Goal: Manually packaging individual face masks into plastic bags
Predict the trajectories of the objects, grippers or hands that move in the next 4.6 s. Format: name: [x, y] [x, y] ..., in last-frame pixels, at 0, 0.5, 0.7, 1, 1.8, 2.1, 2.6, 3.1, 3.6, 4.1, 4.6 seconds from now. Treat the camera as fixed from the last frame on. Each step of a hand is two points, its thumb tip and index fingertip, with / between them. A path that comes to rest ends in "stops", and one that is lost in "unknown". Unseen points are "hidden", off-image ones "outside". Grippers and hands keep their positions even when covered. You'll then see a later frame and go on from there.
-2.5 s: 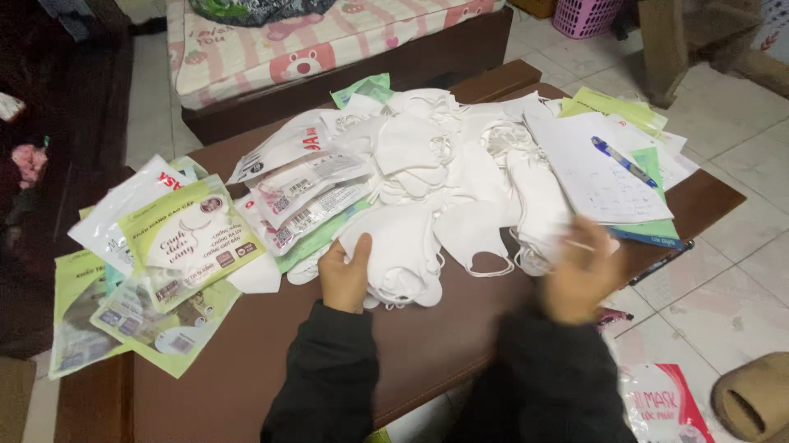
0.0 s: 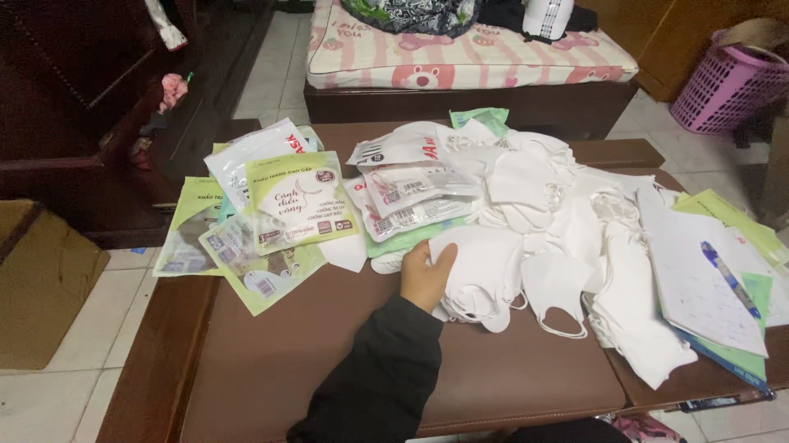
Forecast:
stack of white face masks: [478, 273] [478, 273] [476, 274] [482, 282] [445, 258] [461, 263] [431, 235] [450, 251] [490, 264] [493, 276] [489, 270]
white face mask: [555, 284] [550, 280] [561, 267] [501, 266] hidden hidden hidden hidden hidden hidden hidden
small bunch of white face masks: hidden hidden hidden hidden hidden hidden [477, 272] [548, 262] [554, 273] [555, 273] [575, 266]
left hand: [452, 253]/[448, 249] [445, 249]/[455, 244] [445, 253]/[450, 242] [468, 254]/[463, 250] [416, 228]/[413, 225] [431, 229]/[432, 230] [406, 219]/[400, 215] [424, 229]/[418, 226] [475, 243]/[471, 240] [477, 258]/[473, 252] [464, 250]/[460, 247]

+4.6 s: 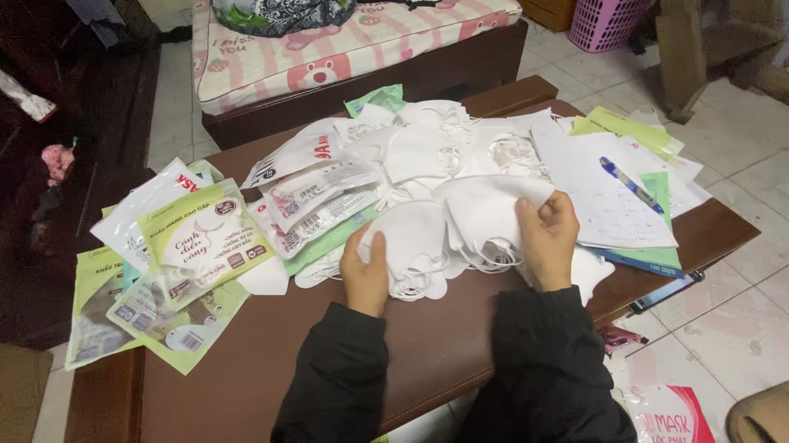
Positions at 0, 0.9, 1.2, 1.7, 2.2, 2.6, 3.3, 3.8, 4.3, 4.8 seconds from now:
small bunch of white face masks: [491, 215] [474, 218] [443, 233] hidden hidden hidden hidden hidden hidden hidden
white face mask: hidden hidden hidden hidden hidden hidden hidden hidden [473, 222] [487, 205]
left hand: [380, 236]/[376, 233] [375, 229]/[374, 219] [388, 229]/[386, 217] [388, 232]/[390, 222] [386, 230]/[387, 223] [383, 228]/[386, 220] [376, 220]/[391, 217] [415, 250]/[388, 215] [377, 241]/[373, 228] [376, 237]/[373, 226]
right hand: [525, 202]/[535, 193] [502, 206]/[504, 202] [465, 221]/[467, 214] [465, 219]/[474, 199] [464, 221]/[469, 204] [462, 226]/[460, 223] [462, 224]/[467, 222] [453, 224]/[456, 223] [490, 222]/[516, 192] [520, 196]/[526, 192]

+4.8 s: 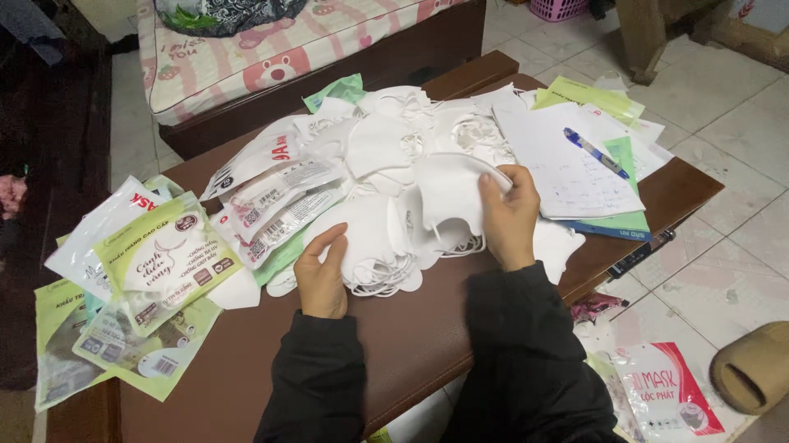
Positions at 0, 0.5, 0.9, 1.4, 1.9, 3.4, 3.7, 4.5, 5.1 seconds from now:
stack of white face masks: [370, 241] [383, 245] [377, 243] [371, 240] [381, 249] [373, 246] [389, 264] [378, 246] [370, 245]
white face mask: [454, 191] [388, 233] hidden hidden hidden hidden hidden hidden hidden
white face mask: hidden hidden [443, 212] [464, 210] [384, 248] hidden hidden hidden hidden
white face mask: hidden hidden hidden hidden [437, 212] [440, 190] [389, 245] hidden hidden
left hand: [345, 236]/[341, 225] [358, 240]/[344, 221] [351, 241]/[349, 224] [334, 233]/[334, 224] [359, 238]/[352, 227] [345, 238]/[345, 227] [372, 240]/[371, 233] [350, 243]/[349, 228] [339, 236]/[339, 225]
right hand: [485, 179]/[491, 173] [442, 197]/[452, 182] [463, 203]/[474, 181] [501, 174]/[508, 171] [446, 199]/[459, 182] [470, 188]/[473, 183] [413, 233]/[415, 220] [475, 193]/[479, 191] [481, 184]/[475, 180]

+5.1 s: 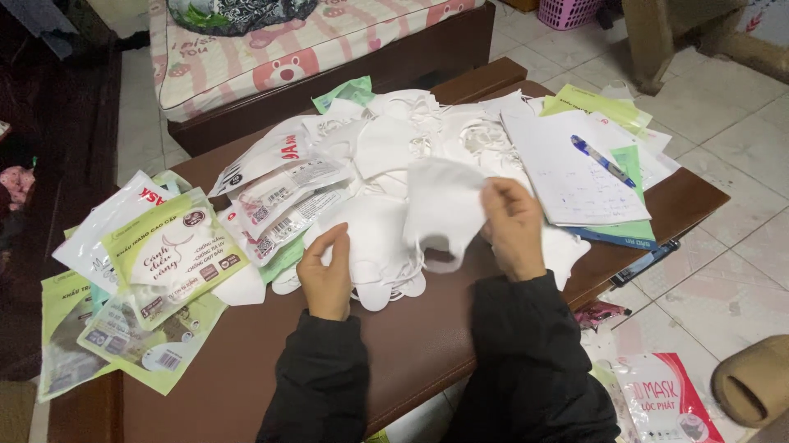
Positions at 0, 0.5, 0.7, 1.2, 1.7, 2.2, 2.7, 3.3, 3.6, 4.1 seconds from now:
stack of white face masks: [376, 246] [345, 236] [345, 235] [365, 243] [374, 247] [371, 246] [386, 254] [386, 255] [385, 256] [387, 248]
small bunch of white face masks: hidden [404, 242] [397, 240] [449, 209] [443, 225] [444, 243] [444, 243] [445, 230] [451, 211] hidden
white face mask: hidden hidden hidden hidden hidden [457, 190] [391, 240] hidden hidden hidden
left hand: [346, 236]/[346, 225] [316, 231]/[314, 227] [311, 228]/[304, 222] [332, 238]/[324, 232] [345, 234]/[332, 221] [347, 241]/[348, 226] [370, 237]/[367, 235] [369, 237]/[367, 236] [367, 233]/[366, 235] [356, 234]/[354, 232]
right hand: [488, 188]/[482, 184] [402, 247]/[417, 212] [394, 257]/[407, 208] [468, 208]/[481, 191] [442, 226]/[462, 195] [477, 196]/[491, 177] [430, 221]/[445, 197] [465, 200]/[466, 197] [495, 192]/[503, 189] [434, 226]/[432, 194]

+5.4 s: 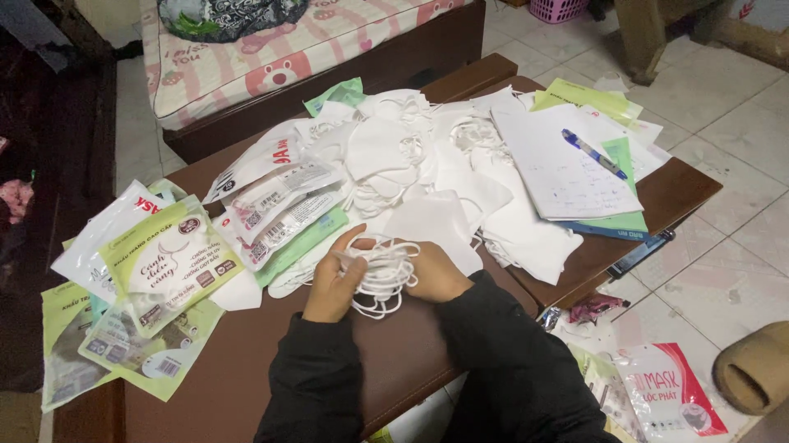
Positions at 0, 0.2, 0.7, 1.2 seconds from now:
stack of white face masks: [380, 268] [376, 271] [386, 269] [358, 246]
left hand: [361, 262]/[363, 226] [350, 311]/[354, 231] [395, 293]/[388, 255] [350, 240]/[339, 217]
right hand: [383, 276]/[377, 259] [382, 273]/[377, 260] [388, 283]/[393, 266] [406, 263]/[397, 227]

